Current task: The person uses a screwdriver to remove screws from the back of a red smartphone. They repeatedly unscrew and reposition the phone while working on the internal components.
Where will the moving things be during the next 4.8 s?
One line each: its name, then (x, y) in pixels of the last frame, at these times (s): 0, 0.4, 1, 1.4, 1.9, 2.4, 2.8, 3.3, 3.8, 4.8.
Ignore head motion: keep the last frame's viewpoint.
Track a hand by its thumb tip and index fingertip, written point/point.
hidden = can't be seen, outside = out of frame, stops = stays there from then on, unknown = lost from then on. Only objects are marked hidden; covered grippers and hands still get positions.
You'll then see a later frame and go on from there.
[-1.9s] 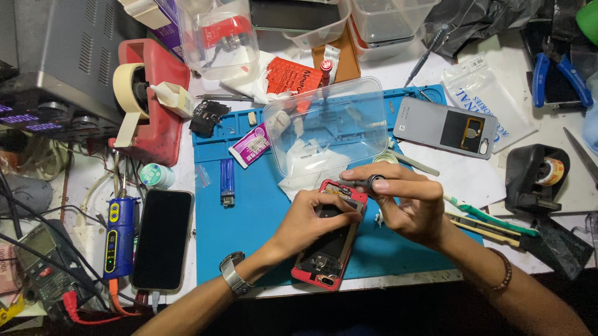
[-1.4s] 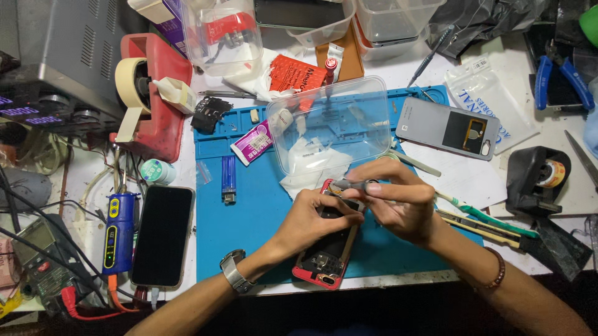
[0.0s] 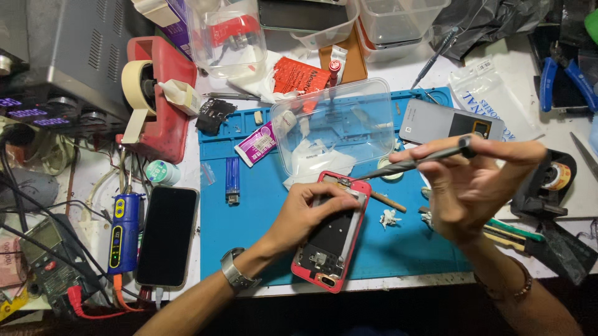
red smartphone with open back: (331, 231) (325, 229) (327, 230) (329, 229) (331, 230) (333, 233) (330, 231) (330, 230) (335, 236) (312, 156)
silver precision screwdriver: (411, 163) (400, 173) (398, 174) (376, 190) (372, 197) (376, 196) (369, 190) (369, 190) (402, 172) (390, 168)
left hand: (352, 201)/(356, 205) (336, 185)/(344, 195) (335, 183)/(348, 170) (345, 197)/(345, 150) (347, 201)/(347, 153) (347, 207)/(350, 158) (344, 207)/(346, 162) (344, 203)/(346, 158) (352, 210)/(344, 156) (288, 158)/(293, 133)
right hand: (426, 158)/(478, 148) (404, 170)/(436, 148) (403, 176)/(464, 165) (390, 197)/(417, 191) (356, 216)/(400, 206) (367, 209)/(405, 195) (363, 195)/(381, 190) (366, 202)/(369, 200) (408, 169)/(438, 147) (361, 184)/(363, 181)

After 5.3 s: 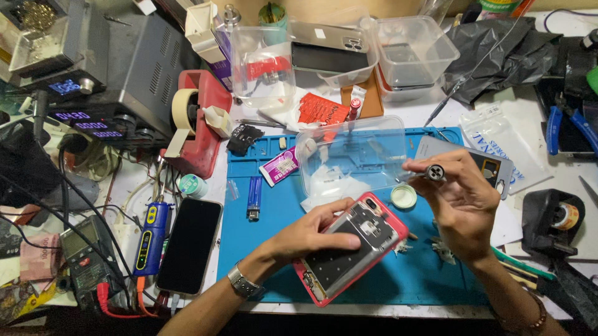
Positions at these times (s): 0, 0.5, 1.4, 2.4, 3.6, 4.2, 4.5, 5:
red smartphone with open back: (350, 248) (350, 287) (334, 213) (332, 209) (331, 209) (331, 210) (336, 214) (343, 222)
silver precision screwdriver: (419, 175) (367, 180) (426, 164) (409, 182) (412, 183) (408, 192) stops
left hand: (356, 243)/(369, 219) (357, 295)/(389, 264) (347, 203)/(351, 192) (343, 201)/(344, 198) (344, 201)/(344, 198) (342, 200)/(343, 199) (349, 208)/(349, 208) (361, 222)/(359, 221)
right hand: (412, 180)/(417, 171) (373, 189)/(373, 180) (439, 166)/(443, 157) (418, 183)/(423, 175) (425, 181)/(431, 176) (420, 201)/(425, 189) (418, 191)/(424, 182) (414, 193)/(423, 186)

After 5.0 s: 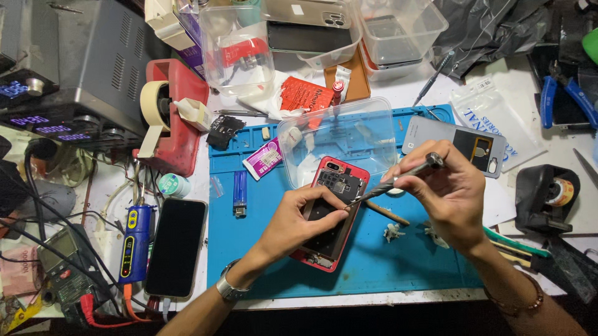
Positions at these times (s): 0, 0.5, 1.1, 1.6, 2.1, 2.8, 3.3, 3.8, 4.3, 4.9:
silver precision screwdriver: (395, 182) (405, 184) (377, 202) (379, 198) (375, 202) (401, 193) (396, 192) (398, 188) (409, 189) (383, 210)
left hand: (347, 213)/(346, 212) (349, 213)/(346, 214) (352, 218)/(348, 219) (353, 224)/(354, 214) (350, 218)/(350, 210) (339, 202)/(338, 197) (341, 204)/(339, 200) (346, 209)/(344, 207) (346, 210)/(344, 207) (350, 214)/(346, 211)
right hand: (400, 181)/(410, 173) (408, 187)/(451, 180) (366, 217)/(412, 209) (376, 206)/(407, 198) (377, 216)/(393, 221) (421, 192)/(455, 179) (413, 188)/(422, 181) (404, 187)/(455, 176) (415, 182)/(472, 178) (386, 216)/(414, 216)

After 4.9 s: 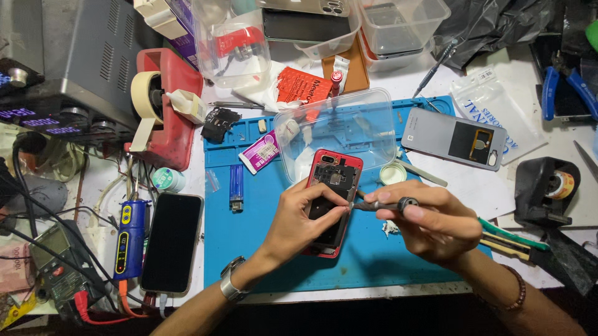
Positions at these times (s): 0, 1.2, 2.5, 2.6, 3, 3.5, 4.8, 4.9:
silver precision screwdriver: (383, 205) (398, 208) (395, 210) (394, 210) (406, 202) (398, 193) (389, 190) (386, 187)
left hand: (349, 208)/(345, 205) (336, 191)/(340, 197) (338, 194)/(341, 203) (339, 195)/(342, 203) (334, 189)/(332, 194) (341, 196)/(339, 200) stops
right hand: (386, 210)/(415, 211) (406, 214)/(399, 205) (437, 234)/(401, 209) (439, 232)/(401, 213) (415, 207)/(418, 209) (409, 195)/(441, 196) (390, 202)/(431, 193) (398, 203)/(426, 192)

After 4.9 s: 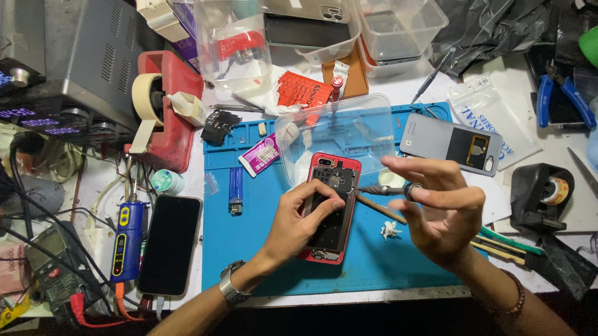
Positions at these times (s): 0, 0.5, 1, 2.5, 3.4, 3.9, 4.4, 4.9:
red smartphone with open back: (329, 208) (330, 206) (330, 213) (336, 219) (341, 222) (287, 183) (277, 177) (286, 182)
silver precision screwdriver: (388, 190) (388, 188) (410, 189) (407, 188) (394, 178) (410, 146) (351, 169) (367, 159)
left hand: (341, 201)/(339, 206) (339, 199)/(338, 202) (329, 189)/(334, 199) (341, 204)/(335, 162) (346, 209)/(331, 165) (281, 174)/(247, 145) (257, 163)/(262, 151) (273, 167)/(289, 163)
right hand: (399, 207)/(427, 195) (391, 206)/(420, 191) (425, 189)/(482, 191) (410, 187)/(453, 199) (397, 181)/(433, 172) (412, 150)/(421, 141) (354, 174)/(348, 163) (364, 165)/(361, 152)

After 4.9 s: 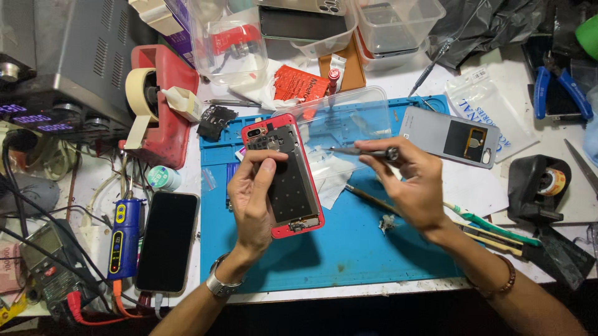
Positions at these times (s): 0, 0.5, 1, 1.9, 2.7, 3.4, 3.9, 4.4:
red smartphone with open back: (283, 176) (309, 192) (310, 191) (307, 188) (304, 188) (307, 189) (312, 192) (323, 202)
silver precision screwdriver: (364, 152) (421, 126) (394, 155) (388, 159) (392, 158) (392, 161) (394, 164) (408, 165)
left hand: (269, 161)/(286, 157) (316, 177)/(321, 177) (327, 185)/(327, 168) (320, 180)/(323, 171) (318, 180)/(322, 170) (321, 183)/(323, 178) (321, 179)/(327, 177) (335, 190)/(337, 194)
right hand: (361, 159)/(358, 145) (428, 128)/(436, 120) (401, 158)/(399, 147) (393, 162)/(394, 151) (403, 159)/(405, 150) (400, 165)/(402, 155) (401, 165)/(406, 159) (405, 165)/(455, 171)

